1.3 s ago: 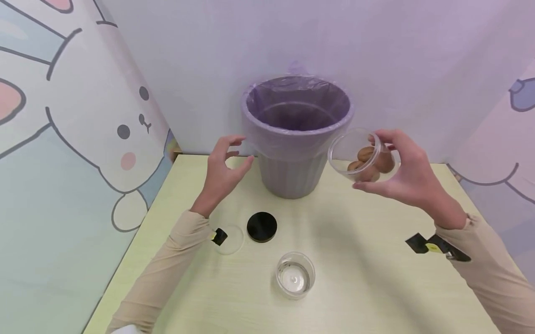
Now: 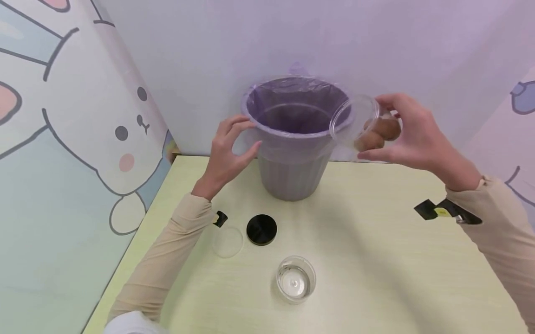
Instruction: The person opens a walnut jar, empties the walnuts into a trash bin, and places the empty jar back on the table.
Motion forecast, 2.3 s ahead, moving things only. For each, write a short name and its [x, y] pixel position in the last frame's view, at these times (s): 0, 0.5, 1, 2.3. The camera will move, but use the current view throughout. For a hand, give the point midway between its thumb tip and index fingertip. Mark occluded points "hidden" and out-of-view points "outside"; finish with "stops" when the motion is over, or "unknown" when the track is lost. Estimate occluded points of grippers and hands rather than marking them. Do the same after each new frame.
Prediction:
clear plastic jar: [364, 123] [364, 114] [363, 107] [358, 101]
bunch of brown walnuts: [377, 133] [378, 124] [371, 117] [357, 111]
right hand: [371, 132] [371, 124] [372, 113] [366, 97]

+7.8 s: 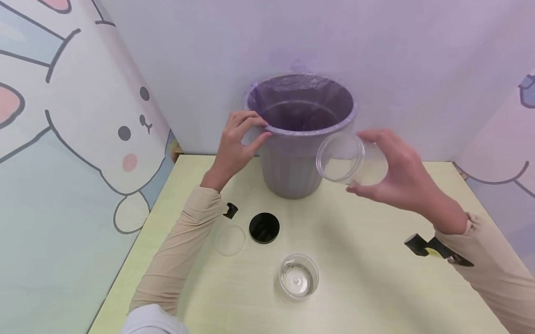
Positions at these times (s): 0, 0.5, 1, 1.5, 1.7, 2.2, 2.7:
clear plastic jar: [351, 161] [342, 173] [334, 183] [327, 193] [323, 197] [312, 214] [306, 223]
right hand: [357, 165] [347, 179] [337, 191] [330, 200] [326, 204] [315, 219] [309, 226]

